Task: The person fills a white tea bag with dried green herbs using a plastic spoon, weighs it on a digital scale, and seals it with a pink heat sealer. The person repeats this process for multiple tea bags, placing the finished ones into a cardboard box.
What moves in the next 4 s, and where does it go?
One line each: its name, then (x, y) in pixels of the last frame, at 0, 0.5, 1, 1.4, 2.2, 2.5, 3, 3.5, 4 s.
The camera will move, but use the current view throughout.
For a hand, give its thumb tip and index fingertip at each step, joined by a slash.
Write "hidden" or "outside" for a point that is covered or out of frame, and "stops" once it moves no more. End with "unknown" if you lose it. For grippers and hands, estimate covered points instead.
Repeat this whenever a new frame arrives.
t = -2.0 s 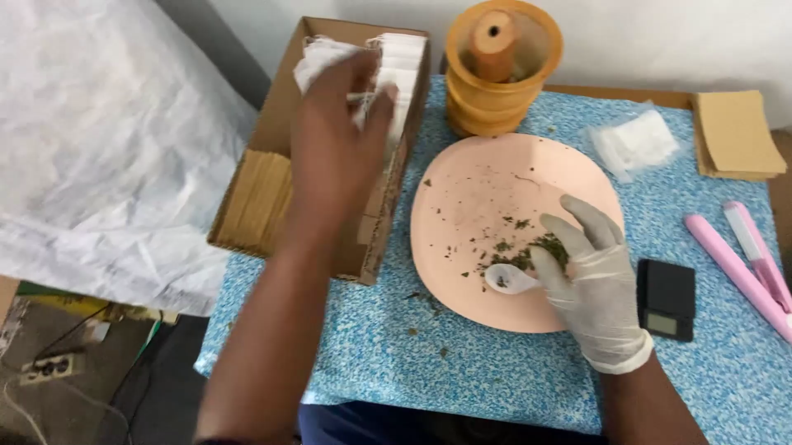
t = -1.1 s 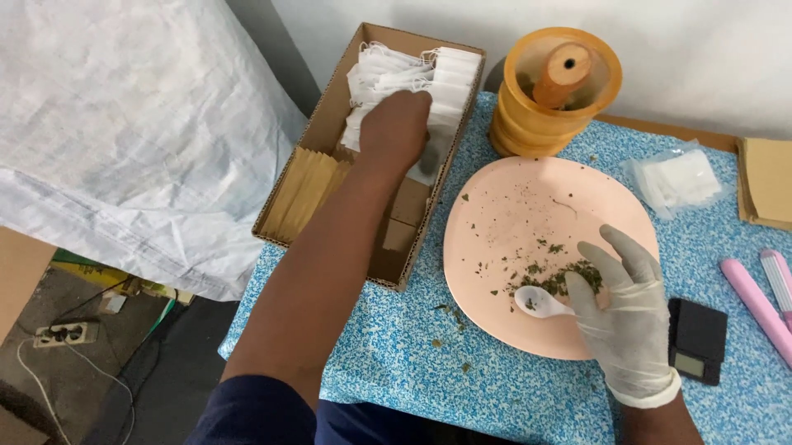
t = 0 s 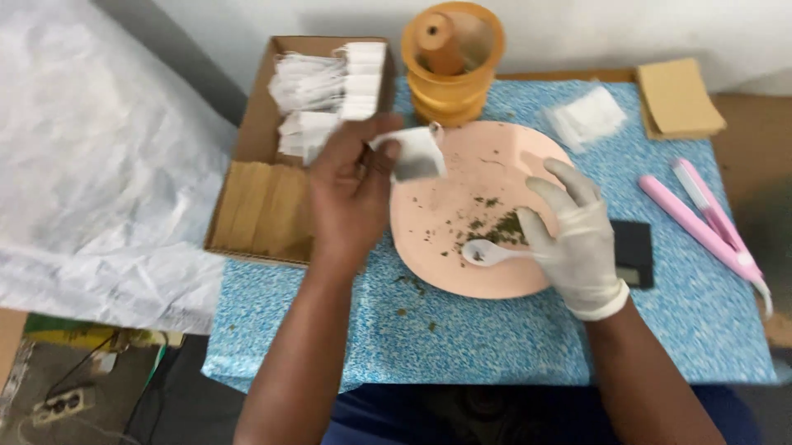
white filled tea bag: (415, 153) (503, 195) (496, 196) (494, 190) stops
black digital pocket scale: (631, 255) (631, 255) (631, 255) (631, 255) (631, 255) (631, 255) (632, 251) (642, 239) (640, 237)
left hand: (389, 141)/(395, 117) (494, 187)/(492, 165) (485, 191)/(489, 182) (480, 187)/(484, 180) stops
right hand: (523, 206)/(531, 182) (516, 195)/(513, 188) (507, 198)/(511, 192) (649, 230)/(653, 211) (638, 259)/(637, 242) (637, 260)/(637, 243) (600, 284)/(639, 228) (614, 269)/(665, 223) (621, 265)/(674, 220)

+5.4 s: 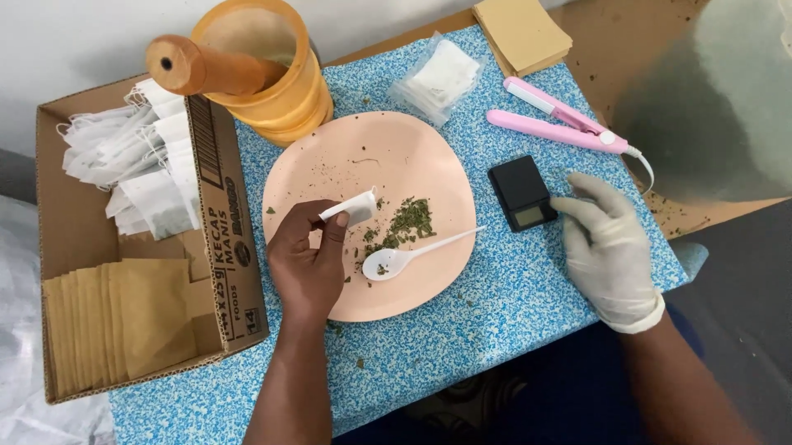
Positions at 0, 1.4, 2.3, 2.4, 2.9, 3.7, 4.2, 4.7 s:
white filled tea bag: (353, 209) (354, 209) (356, 210) (355, 210) (355, 210) (356, 211) (358, 212) (399, 240)
left hand: (338, 215)/(338, 206) (341, 216)/(339, 208) (342, 215)/(342, 207) (342, 216)/(341, 206) (339, 216)/(340, 210) (341, 216)/(340, 209) (344, 218)/(343, 211) (386, 242)/(390, 237)
right hand: (570, 215)/(554, 202) (576, 209)/(565, 191) (572, 208)/(565, 191) (573, 208)/(564, 190) (576, 208)/(569, 187) (576, 208)/(570, 187) (578, 207)/(574, 185) (420, 254)/(432, 207)

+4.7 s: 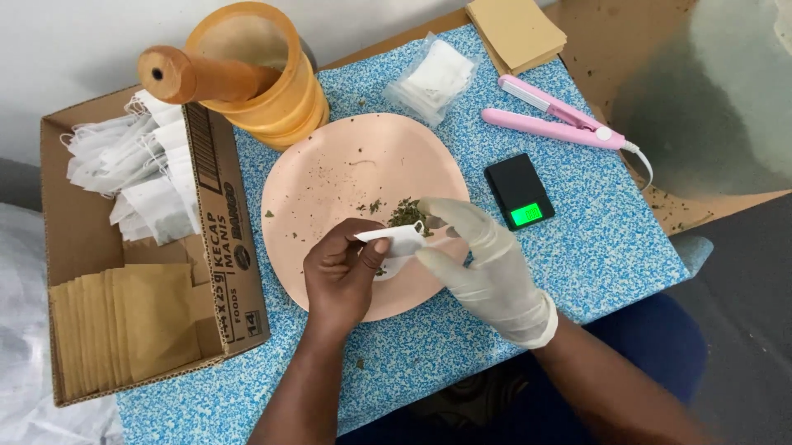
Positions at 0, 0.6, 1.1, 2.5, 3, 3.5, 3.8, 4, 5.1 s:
white filled tea bag: (394, 241) (398, 278) (403, 315) (517, 169) stops
left hand: (381, 243)/(384, 238) (385, 274)/(387, 270) (402, 299)/(403, 290) (349, 220)/(337, 195) stops
right hand: (414, 254)/(424, 208) (429, 256)/(412, 231) (412, 314)/(397, 277) (529, 177)/(540, 156) (577, 154)/(575, 141) (577, 156)/(573, 141) stops

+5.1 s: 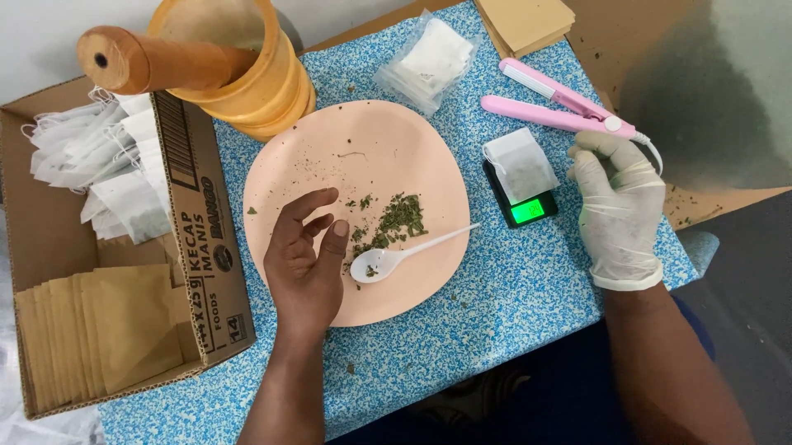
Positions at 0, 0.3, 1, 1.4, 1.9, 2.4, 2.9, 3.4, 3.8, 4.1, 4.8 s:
white filled tea bag: (521, 164) (521, 164) (520, 165) (529, 156) (409, 248) (341, 221) (339, 218) (342, 217) (345, 219) (347, 218) (354, 219)
left hand: (341, 223)/(328, 196) (340, 223)/(329, 197) (341, 223)/(330, 197) (355, 228)/(344, 199) (430, 285)/(415, 237) (364, 239)/(352, 221) (354, 237)/(347, 222) (359, 236)/(350, 215) (360, 237)/(351, 216) (362, 236)/(354, 218) (369, 238)/(363, 223)
right hand: (579, 153)/(576, 137) (549, 170)/(548, 151) (548, 169)/(554, 146) (564, 164)/(579, 145) (452, 251)/(454, 230) (546, 188)/(527, 165) (534, 183)/(516, 171) (532, 184)/(515, 174) (531, 183)/(516, 174) (563, 171)/(537, 154) (566, 187)/(546, 200)

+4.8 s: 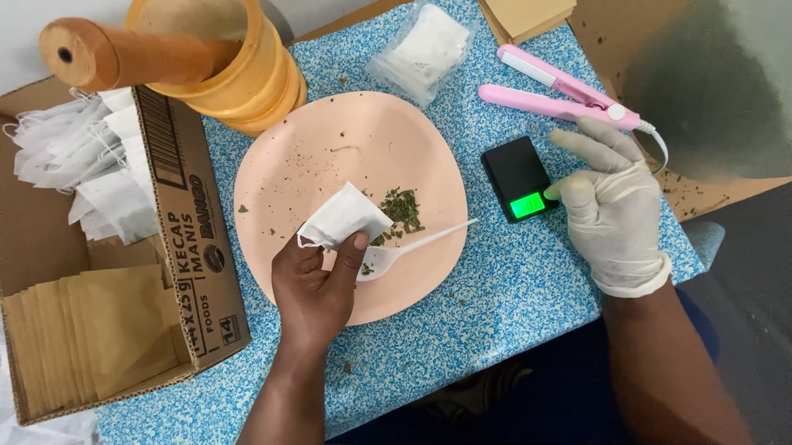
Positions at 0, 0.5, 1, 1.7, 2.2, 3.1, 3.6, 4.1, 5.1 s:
white filled tea bag: (345, 218) (347, 217) (401, 241) (497, 160) (518, 154) stops
left hand: (361, 237)/(355, 221) (363, 239)/(356, 217) (414, 271)/(403, 235) (387, 256)/(376, 217) stops
right hand: (566, 181)/(545, 194) (568, 189)/(553, 191) (435, 262)/(432, 211) (524, 183)/(532, 133) (543, 169)/(550, 124) (574, 140)/(575, 119) (572, 140)/(572, 121) (573, 142)/(572, 125) (561, 154)/(563, 128)

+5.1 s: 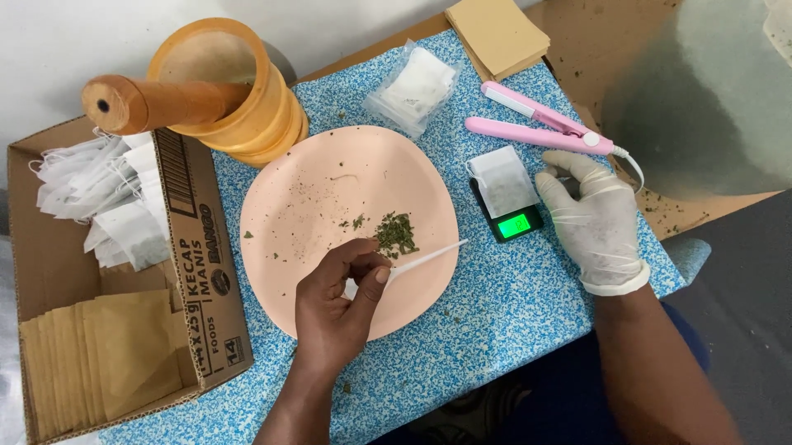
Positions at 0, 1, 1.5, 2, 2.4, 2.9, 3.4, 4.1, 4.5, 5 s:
white filled tea bag: (502, 182) (503, 181) (506, 163) (345, 249) (316, 242) (309, 251) (298, 247) (322, 252) (319, 252) (300, 252)
white plastic spoon: (395, 271) (395, 271) (395, 271) (395, 271) (395, 271) (395, 271) (394, 271) (426, 180) (413, 214) (397, 228)
left hand: (382, 272)/(375, 243) (382, 272)/(375, 243) (368, 265)/(363, 237) (339, 259)/(329, 235) (306, 252)/(305, 242) (298, 252)/(297, 242) (284, 247)/(285, 240) (305, 252)/(318, 246) (302, 249)/(311, 241) (284, 246)/(291, 242)
right hand: (542, 178)/(543, 155) (527, 187)/(527, 164) (534, 183)/(541, 160) (374, 265)/(382, 230) (402, 242)/(407, 209) (461, 240)/(454, 217) (406, 275)/(404, 266) (441, 165)/(441, 176) (451, 206)/(424, 210) (407, 224)/(401, 226)

